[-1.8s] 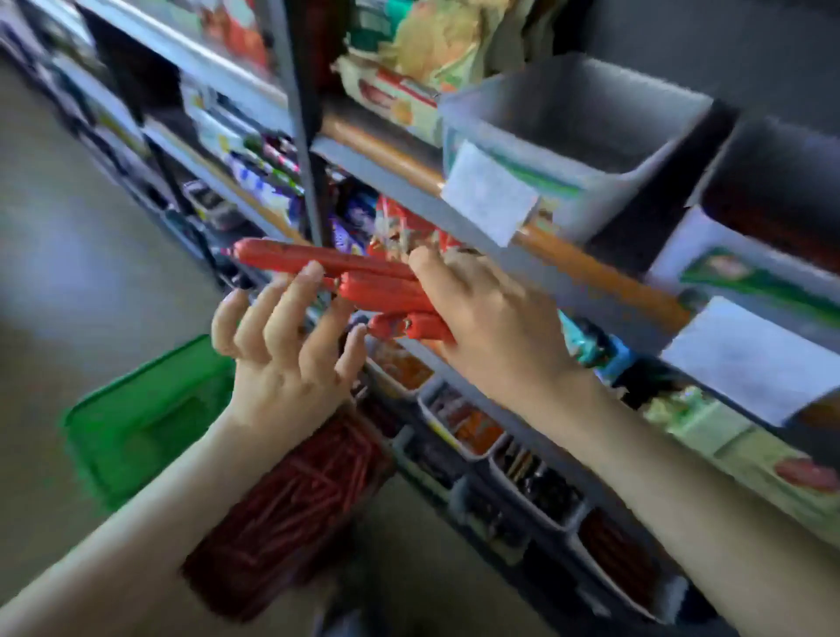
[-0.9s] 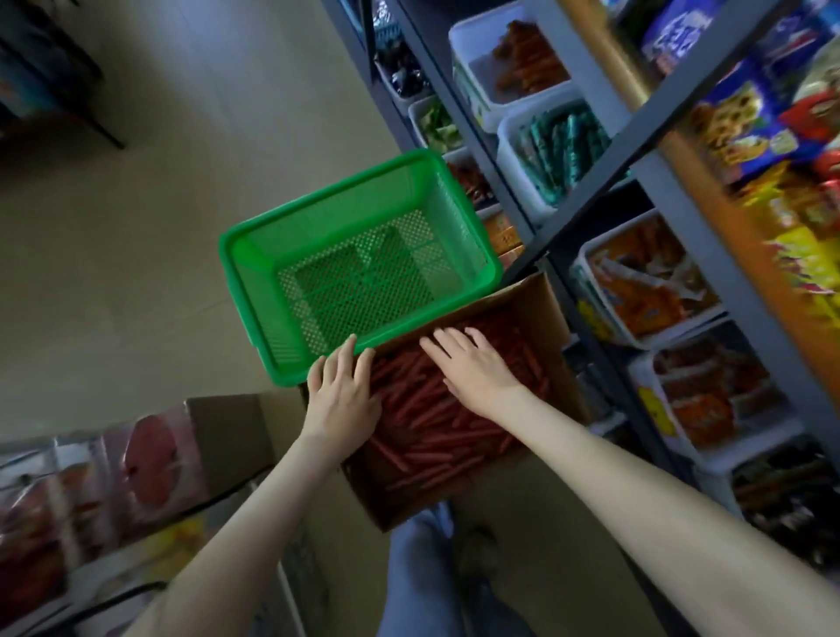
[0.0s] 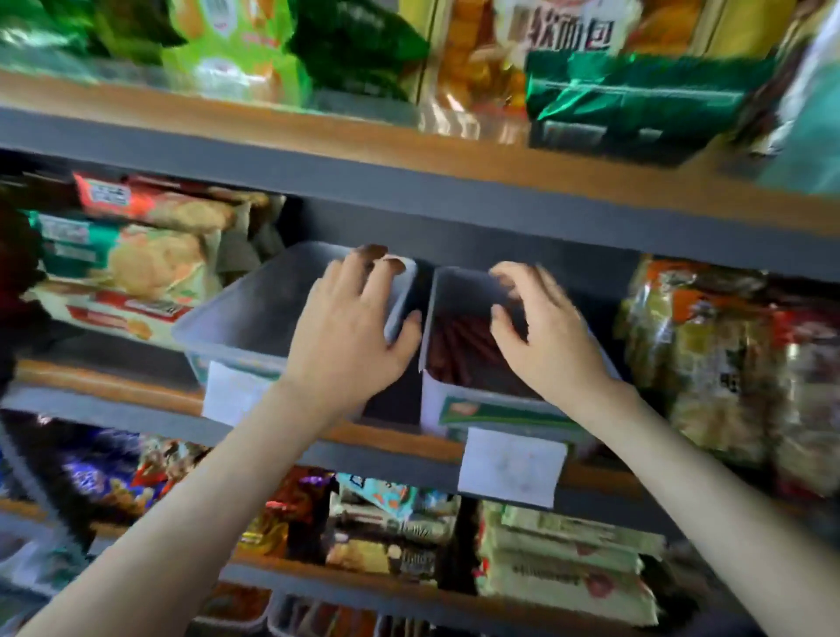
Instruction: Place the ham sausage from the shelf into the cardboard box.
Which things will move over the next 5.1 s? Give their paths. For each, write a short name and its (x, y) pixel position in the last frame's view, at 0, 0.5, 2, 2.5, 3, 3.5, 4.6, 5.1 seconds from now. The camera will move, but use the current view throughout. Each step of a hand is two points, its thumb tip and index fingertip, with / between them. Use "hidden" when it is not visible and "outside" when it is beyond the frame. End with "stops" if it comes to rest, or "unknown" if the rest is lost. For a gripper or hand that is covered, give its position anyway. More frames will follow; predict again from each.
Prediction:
bunch of red ham sausages: (470, 347) (470, 347) (481, 341) (480, 341) (479, 355) (452, 275) outside hidden
left hand: (410, 313)/(390, 280) (436, 347)/(428, 314) (424, 348)/(435, 307) (424, 350)/(434, 308) (425, 350)/(434, 307) (412, 338)/(417, 294) outside outside
right hand: (498, 306)/(492, 273) (490, 336)/(508, 277) (486, 381)/(480, 367) (486, 367)/(500, 323) (467, 386)/(478, 371) (484, 301)/(489, 267) outside (43, 629)/(23, 599)

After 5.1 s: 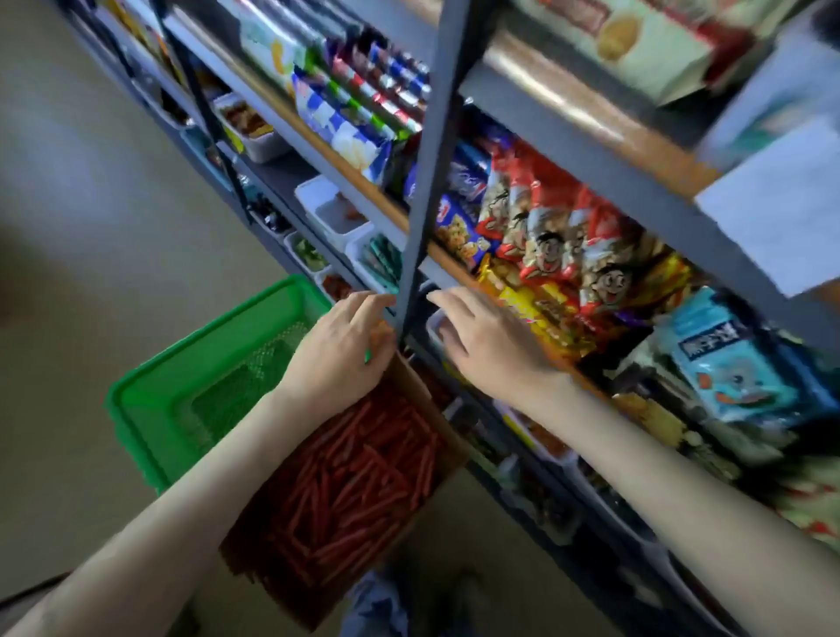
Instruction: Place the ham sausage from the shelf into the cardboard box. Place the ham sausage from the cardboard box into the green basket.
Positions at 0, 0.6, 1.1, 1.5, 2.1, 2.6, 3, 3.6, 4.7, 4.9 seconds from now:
bunch of red ham sausages: outside outside outside outside outside outside outside outside (613, 451) (487, 447)
left hand: (389, 335)/(390, 303) outside outside outside outside outside outside outside (498, 499)/(477, 484) (361, 489)/(351, 479)
right hand: (445, 326)/(433, 293) outside outside outside outside outside outside outside (649, 493)/(651, 438) (514, 462)/(502, 429)

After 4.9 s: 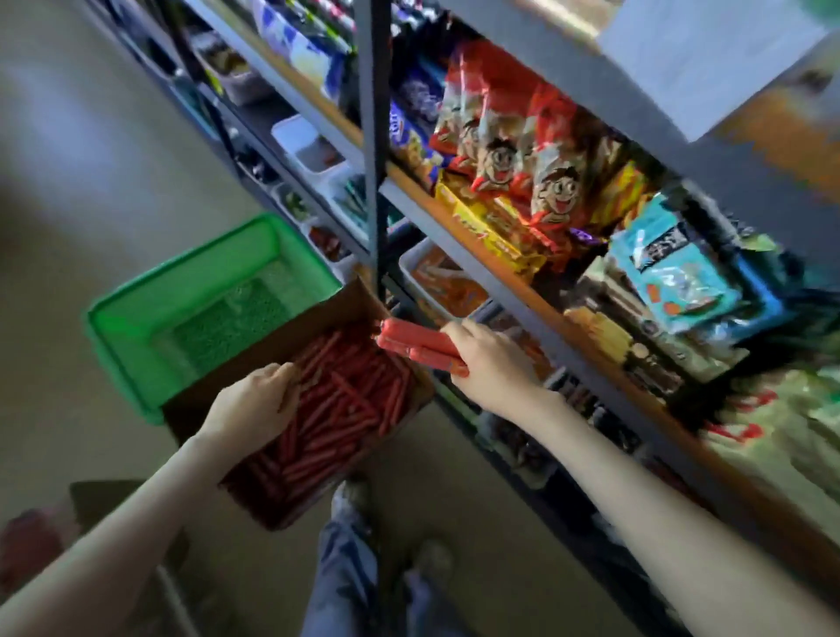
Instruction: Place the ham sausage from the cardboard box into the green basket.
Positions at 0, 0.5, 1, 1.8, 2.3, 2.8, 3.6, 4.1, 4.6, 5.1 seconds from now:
bunch of red ham sausages: (425, 347) (330, 366) hidden hidden hidden hidden hidden hidden hidden hidden
bunch of red ham sausages: hidden hidden hidden hidden (334, 425) (334, 425) (314, 432) (347, 412) (358, 371) (440, 212)
left hand: (302, 387)/(297, 380) (259, 441)/(259, 417) (292, 435)/(281, 415) (313, 458)/(312, 428) (299, 410)/(299, 407) (330, 396)/(332, 391) (318, 390)/(323, 399) (339, 381)/(344, 382) (363, 363)/(367, 344) (486, 178)/(479, 166)
right hand: (451, 362)/(442, 330) (350, 365)/(347, 339) (373, 391)/(385, 373) (346, 412)/(350, 400) (336, 399)/(338, 393) (323, 384)/(324, 389) (370, 404)/(385, 391) (344, 407)/(343, 414) (356, 361)/(357, 364) (432, 188)/(427, 204)

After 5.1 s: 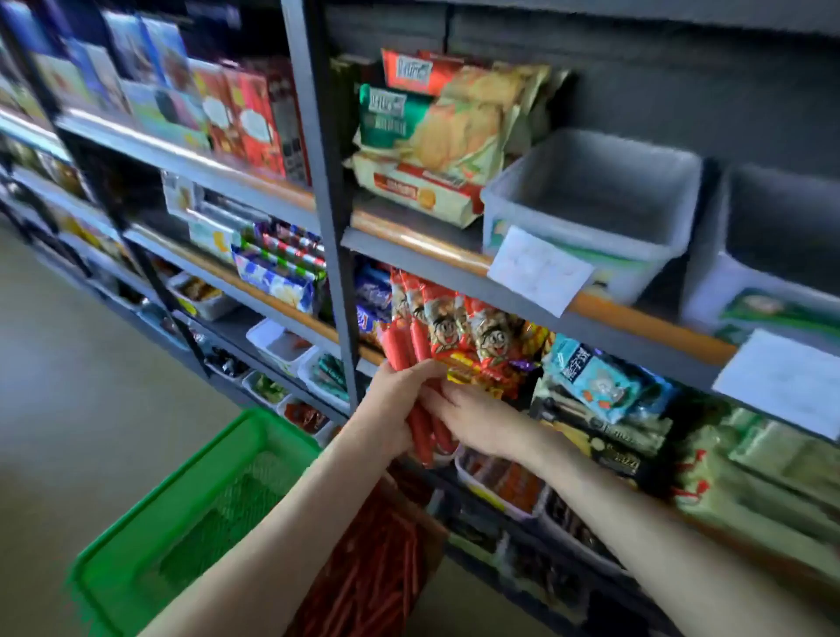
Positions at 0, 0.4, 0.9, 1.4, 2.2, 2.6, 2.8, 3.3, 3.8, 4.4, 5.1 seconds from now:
bunch of red ham sausages: (417, 387) (497, 306) (557, 290) (486, 306) (276, 448) (276, 513) (285, 512) stops
left hand: (446, 367)/(439, 360) (515, 255)/(529, 256) (633, 246)/(626, 271) (541, 287)/(537, 291) (220, 491)/(217, 488) (228, 563)/(225, 557) (238, 546)/(240, 544) (305, 618)/(295, 585) (313, 592)/(285, 562) (303, 616)/(293, 603) (310, 605)/(306, 596)
right hand: (415, 385)/(411, 390) (477, 302)/(476, 295) (544, 308)/(540, 278) (477, 334)/(474, 303) (274, 461)/(268, 449) (276, 500)/(255, 479) (269, 477)/(260, 468) (338, 538)/(325, 516) (330, 546)/(313, 534) (333, 548)/(315, 527) (330, 555)/(326, 555)

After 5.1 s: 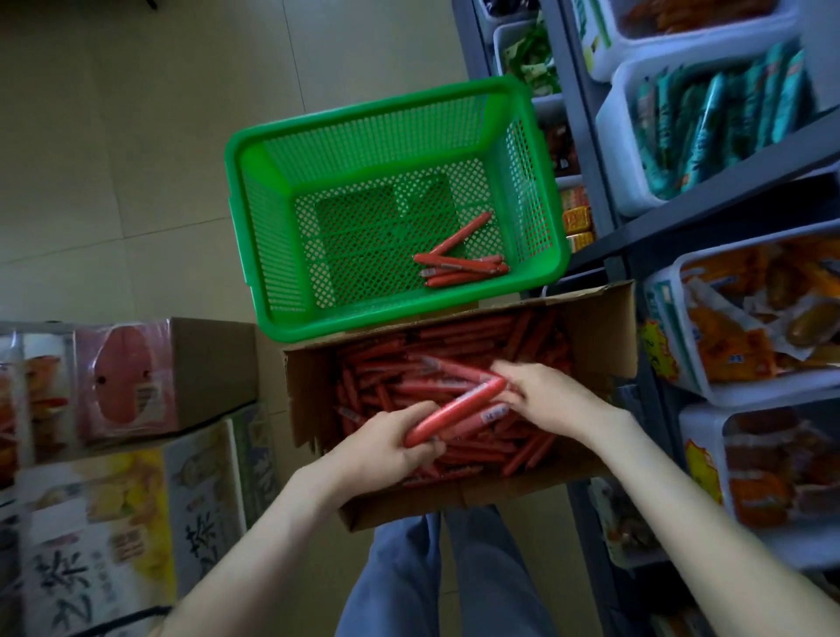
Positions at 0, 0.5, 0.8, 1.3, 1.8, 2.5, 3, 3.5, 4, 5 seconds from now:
bunch of red ham sausages: (459, 405) (429, 249) (410, 243) (405, 238) (397, 249) stops
bunch of red ham sausages: hidden hidden hidden hidden hidden (426, 413) (462, 401) (426, 414) (417, 432) (393, 252)
left hand: (444, 443)/(447, 432) (425, 271)/(427, 260) (419, 243)/(424, 234) (387, 246)/(369, 234) (392, 431)/(384, 399) (433, 387)/(432, 398) (462, 378)/(468, 379) (433, 382)/(436, 380) (436, 409)/(434, 404) (394, 254)/(395, 250)
right hand: (492, 391)/(485, 380) (452, 247)/(442, 256) (413, 238)/(397, 229) (446, 206)/(436, 185) (484, 415)/(477, 387) (524, 392)/(549, 369) (484, 429)/(478, 415) (538, 404)/(556, 383) (555, 442)/(534, 408) (461, 247)/(467, 217)

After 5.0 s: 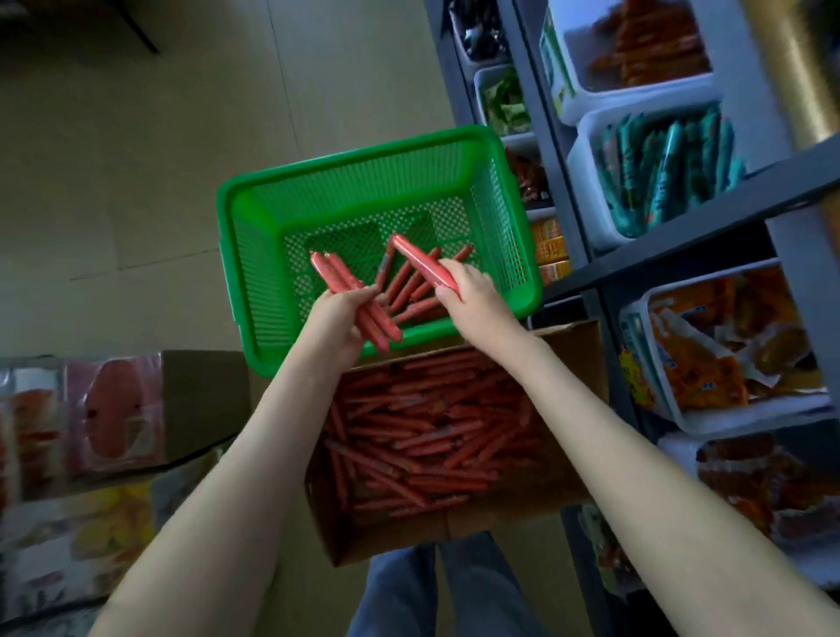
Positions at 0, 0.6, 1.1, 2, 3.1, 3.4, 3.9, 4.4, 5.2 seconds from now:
bunch of red ham sausages: (374, 292) (345, 269) stops
bunch of red ham sausages: hidden hidden hidden (477, 408) (370, 254) (348, 259) stops
left hand: (374, 294)/(375, 291) (362, 393)/(370, 400) (374, 424)/(377, 381) (424, 440)/(424, 440) (369, 281)/(342, 255) (340, 346)/(336, 331) (382, 475)/(390, 429) (398, 473)/(394, 437) (448, 405)/(458, 408)
right hand: (438, 287)/(444, 257) (443, 409)/(432, 378) (437, 401)/(432, 352) (448, 401)/(451, 398) (371, 274)/(389, 242) (415, 360)/(402, 338) (433, 447)/(425, 409) (406, 446)/(416, 427) (421, 325)/(413, 318)

